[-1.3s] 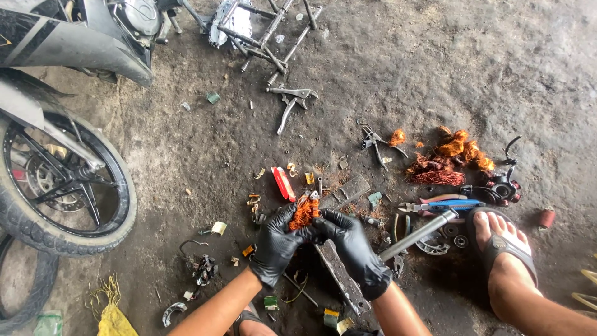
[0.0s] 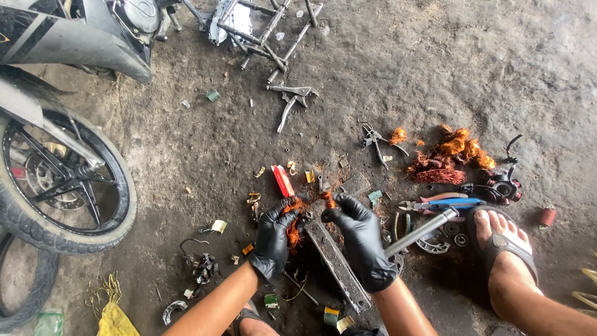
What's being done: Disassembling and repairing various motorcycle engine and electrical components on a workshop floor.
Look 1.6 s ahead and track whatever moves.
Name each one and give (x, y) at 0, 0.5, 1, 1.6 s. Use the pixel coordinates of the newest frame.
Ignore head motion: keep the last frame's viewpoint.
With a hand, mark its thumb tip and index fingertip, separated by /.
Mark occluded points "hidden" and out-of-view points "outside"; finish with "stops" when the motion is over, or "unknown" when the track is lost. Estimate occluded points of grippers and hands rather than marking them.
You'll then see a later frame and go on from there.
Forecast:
loose copper wire bundle: (293, 225) (313, 237) (315, 231) (318, 224)
small copper-wound metal core: (328, 199) (343, 217) (350, 207) (370, 194)
left hand: (295, 207)/(303, 198) (303, 212)/(308, 222) (314, 210)/(333, 219) (323, 201)/(332, 193)
right hand: (329, 212)/(330, 199) (330, 220)/(336, 205) (334, 211)/(347, 201) (358, 199)/(362, 193)

